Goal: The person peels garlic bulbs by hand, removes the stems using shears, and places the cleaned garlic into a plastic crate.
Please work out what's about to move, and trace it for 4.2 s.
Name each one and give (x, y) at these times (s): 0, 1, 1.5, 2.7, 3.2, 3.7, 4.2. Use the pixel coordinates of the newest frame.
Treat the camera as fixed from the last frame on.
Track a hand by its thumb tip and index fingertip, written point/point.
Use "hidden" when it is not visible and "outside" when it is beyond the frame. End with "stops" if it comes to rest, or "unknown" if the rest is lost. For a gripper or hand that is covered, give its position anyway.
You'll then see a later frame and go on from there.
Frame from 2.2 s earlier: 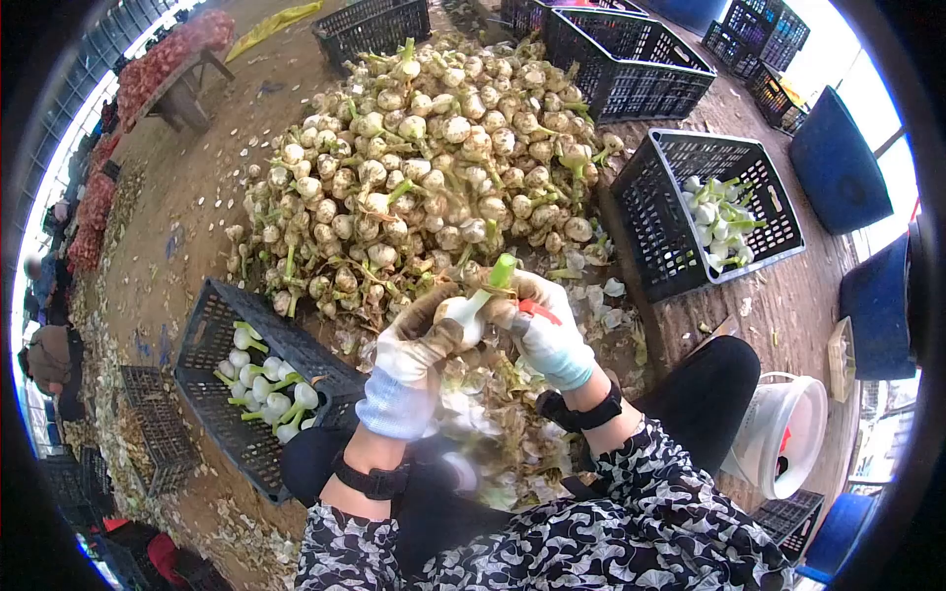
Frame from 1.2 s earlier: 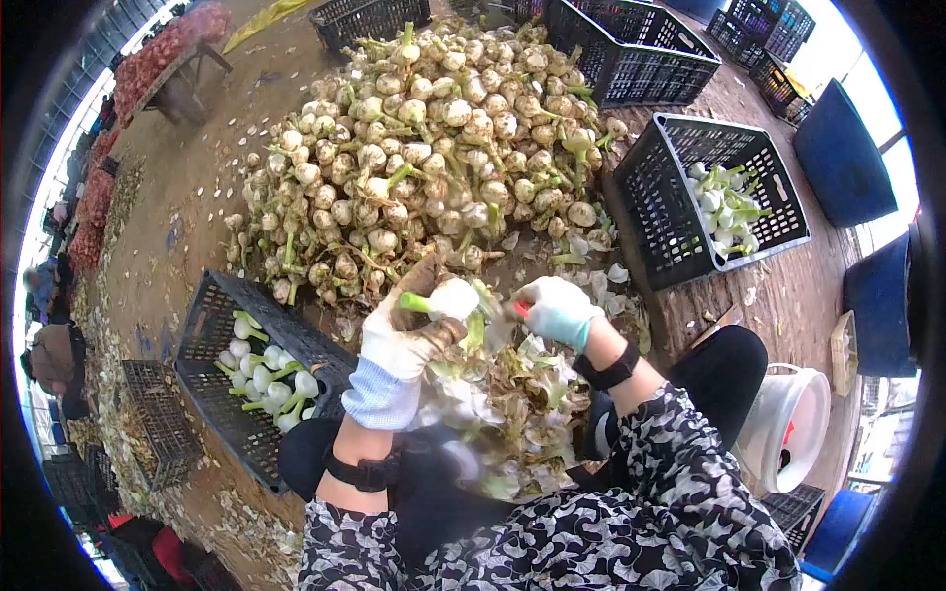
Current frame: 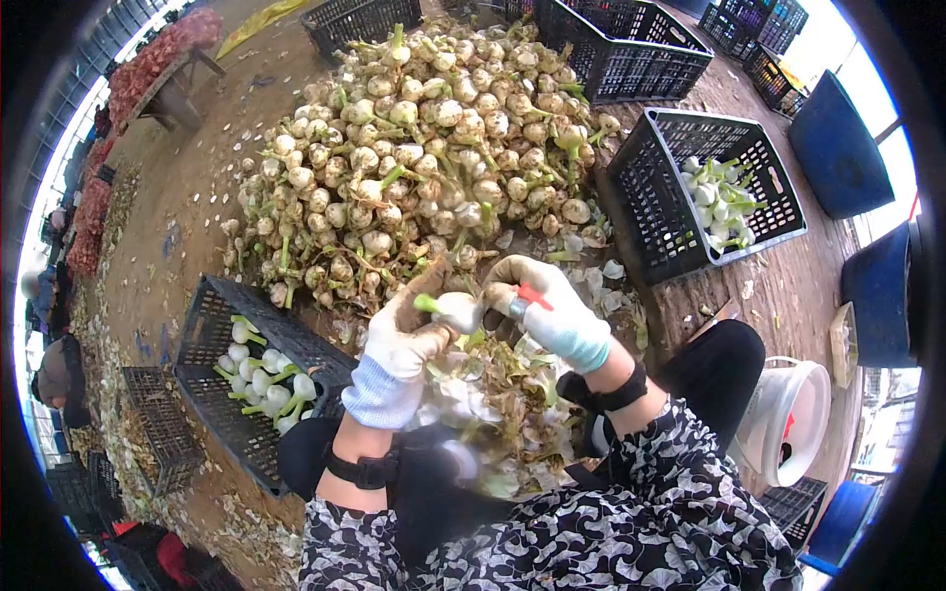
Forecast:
small garlic bulb with green stem: (457, 312) (421, 320) (403, 328) (391, 348) (393, 327) (281, 347) (668, 147)
small red-handled cutter: (529, 298) (474, 334) (464, 351) (500, 331) (478, 373) (532, 277) hidden
left hand: (449, 323)/(445, 272) (398, 280)/(420, 267) (377, 295)/(392, 278) (352, 288)/(364, 259) (336, 288)/(367, 283) (226, 317)/(225, 308) (309, 294)/(304, 271)
right hand: (491, 290)/(486, 296) (449, 319)/(454, 306) (428, 337)/(432, 321) (470, 339)/(484, 337) (438, 386)/(442, 353) (506, 280)/(511, 272) (505, 200)/(483, 179)

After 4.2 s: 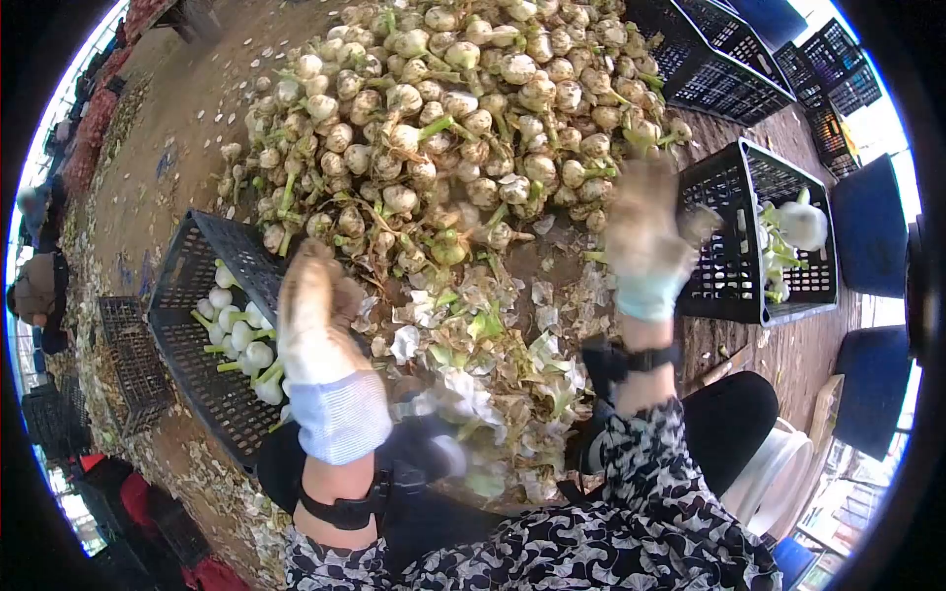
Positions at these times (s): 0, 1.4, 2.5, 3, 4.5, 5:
large garlic bulb with long green stem: hidden (511, 334) (526, 374) (506, 371) (537, 407) (447, 347)
small red-handled cutter: hidden (601, 329) (671, 358) (566, 338) (641, 342) (514, 400)
left hand: (317, 288)/(313, 249) (560, 393)/(472, 266) (471, 367)/(524, 305) (542, 423)/(505, 296) (500, 506)/(552, 343) (403, 296)/(421, 278)
right hand: (599, 207)/(572, 168) (570, 319)/(547, 271) (653, 364)/(619, 317) (556, 340)/(563, 297) (598, 339)/(569, 313) (485, 371)/(504, 356)

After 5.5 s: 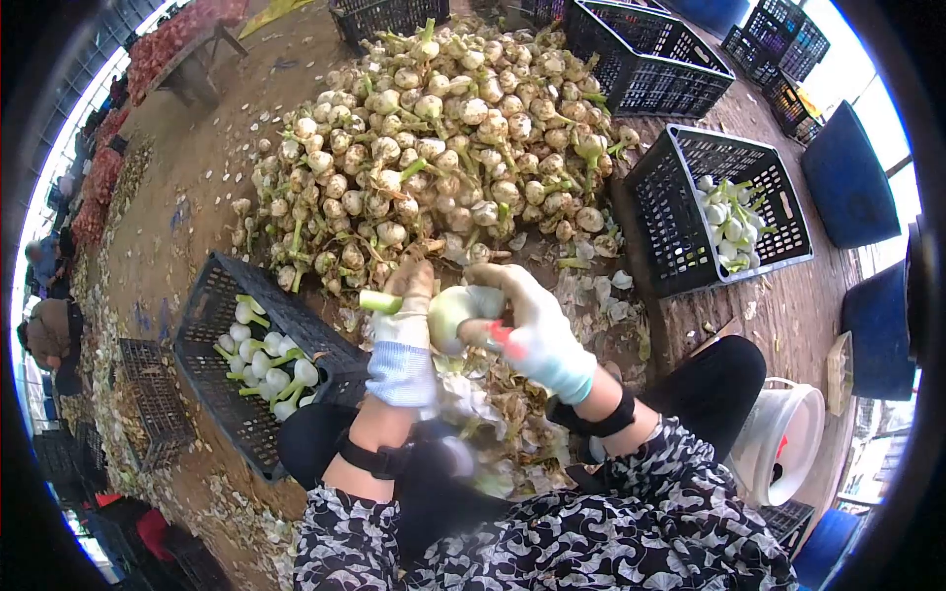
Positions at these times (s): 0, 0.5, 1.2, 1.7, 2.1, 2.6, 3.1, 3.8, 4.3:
large garlic bulb with long green stem: (455, 319) (406, 316) hidden hidden hidden hidden hidden hidden hidden
garlic bulb with short stem: hidden hidden hidden (438, 266) (428, 275) (440, 291) (435, 289) (456, 305) (465, 310)
small red-handled cutter: (501, 337) (495, 330) (478, 258) (467, 306) (532, 281) (514, 286) (505, 314) (560, 253) (531, 287)
left hand: (412, 266)/(435, 272) (371, 280)/(392, 270) (330, 267)/(300, 254) (400, 269)/(415, 267) (450, 292)/(415, 245) (472, 318)/(428, 252) (393, 267)/(447, 265) (484, 317)/(459, 268) (473, 325)/(462, 273)
right hand: (470, 324)/(475, 271) (455, 324)/(457, 275) (475, 257)/(489, 235) (437, 293)/(461, 232) (503, 255)/(489, 252) (469, 274)/(468, 279) (465, 302)/(458, 280) (529, 254)/(528, 245) (491, 288)/(491, 277)

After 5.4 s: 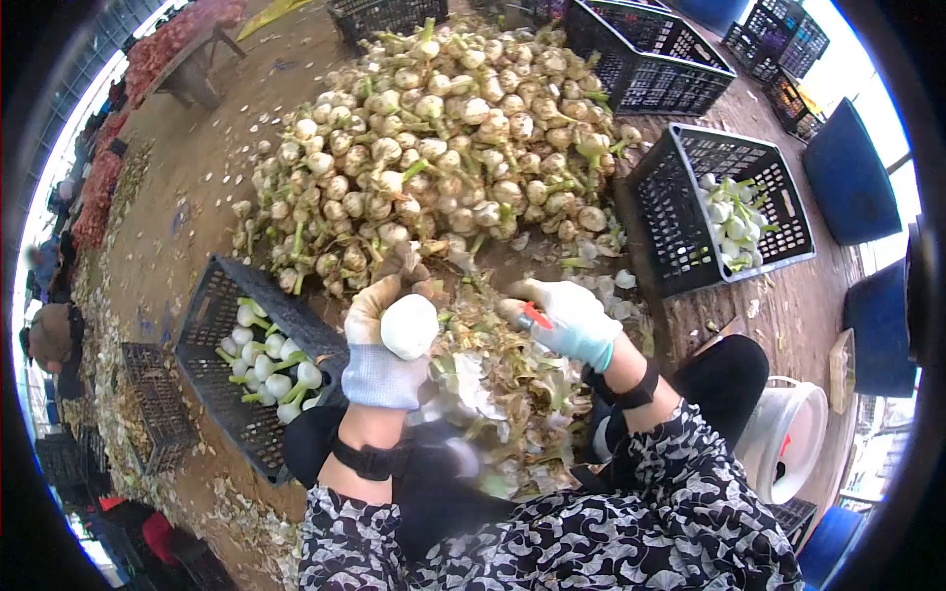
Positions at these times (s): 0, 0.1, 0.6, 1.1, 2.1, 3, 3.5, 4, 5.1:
garlic bulb with short stem: (409, 325) (439, 328) (740, 175) hidden hidden hidden hidden hidden hidden
round garlic bulb with green stem: hidden hidden hidden hidden (458, 289) (463, 286) (471, 314) (483, 322) (481, 323)
small red-handled cutter: (534, 316) (516, 342) (614, 197) (479, 221) (530, 287) (536, 301) (570, 259) (550, 296) (549, 316)
left hand: (388, 282)/(402, 262) (413, 287)/(433, 271) (389, 269)/(396, 262) (400, 272)/(400, 264) (497, 318)/(442, 244) (457, 276)/(464, 262) (492, 329)/(479, 277) (504, 352)/(484, 280) (496, 345)/(473, 279)
right hand: (507, 317)/(517, 304) (474, 336)/(475, 282) (599, 182)/(592, 172) (473, 222)/(489, 198) (487, 269)/(481, 268) (503, 295)/(501, 272) (550, 263)/(541, 257) (507, 301)/(506, 295) (511, 312)/(522, 306)

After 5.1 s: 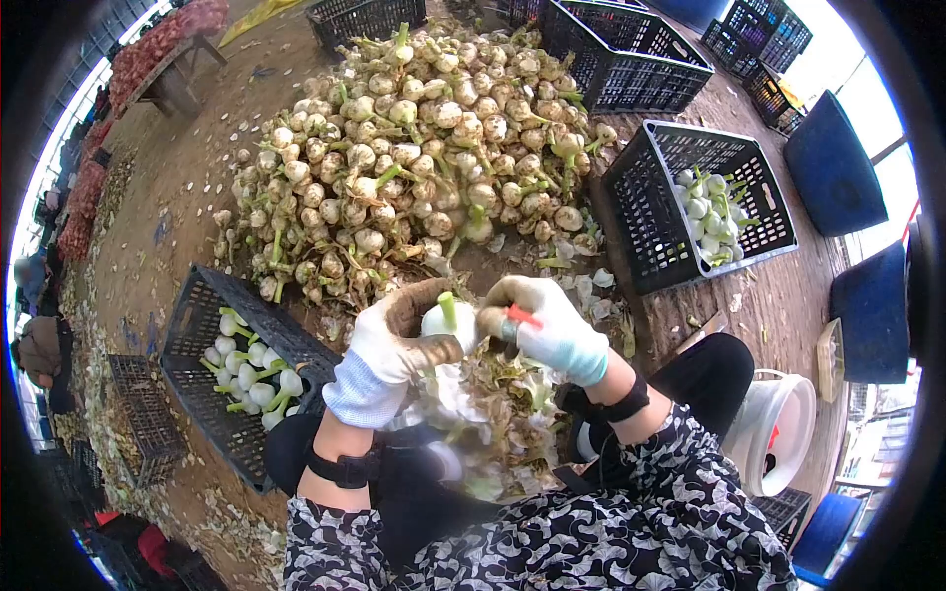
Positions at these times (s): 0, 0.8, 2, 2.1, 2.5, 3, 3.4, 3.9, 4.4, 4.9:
round garlic bulb with green stem: (449, 327) (390, 321) hidden hidden hidden hidden hidden hidden hidden hidden
garlic bulb with thick green stem: (477, 229) (477, 229) (434, 284) (435, 275) (433, 276) (423, 277) (426, 292) (429, 319) (442, 327) (450, 345)
small red-handled cutter: (519, 318) (497, 317) (514, 242) (520, 233) (506, 274) (506, 278) (510, 296) (536, 291) (512, 313) (518, 312)
left hand: (463, 348)/(441, 283) (355, 282)/(368, 263) (403, 268)/(430, 265) (404, 265)/(430, 258) (465, 300)/(406, 241) (441, 294)/(398, 241) (392, 263)/(437, 263) (464, 340)/(430, 275) (466, 358)/(441, 277) (453, 374)/(445, 295)
right hand: (480, 314)/(492, 308) (484, 326)/(494, 308) (475, 240)/(470, 209) (491, 215)/(477, 195) (465, 261)/(459, 261) (463, 270)/(457, 260) (467, 299)/(458, 283) (495, 304)/(485, 293) (461, 316)/(464, 288) (495, 302)/(497, 296)

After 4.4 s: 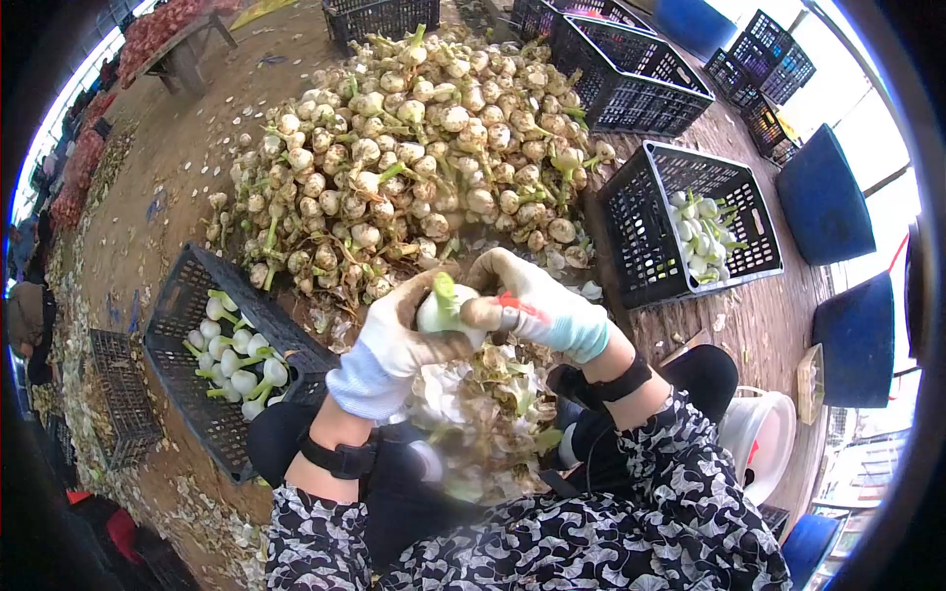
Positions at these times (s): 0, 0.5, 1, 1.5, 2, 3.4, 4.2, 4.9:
garlic bulb with thick green stem: (449, 315) (454, 333) (427, 293) (416, 306) (234, 310) (212, 374) stops
small red-handled cutter: (516, 307) (518, 309) (455, 362) (455, 339) (483, 321) (541, 280) (496, 316) (544, 289)
left hand: (470, 348)/(447, 270) (457, 362)/(449, 287) (402, 266)/(427, 266) (400, 270)/(415, 270) (278, 274)/(251, 250) (472, 312)/(410, 242) (423, 291)/(413, 254) (448, 300)/(431, 259)
right hand: (470, 305)/(468, 282) (497, 298)/(499, 293) (441, 333)/(444, 315) (430, 315)/(444, 279) (463, 321)/(467, 311) (509, 256)/(486, 266) (466, 291)/(462, 270) (495, 299)/(488, 280)

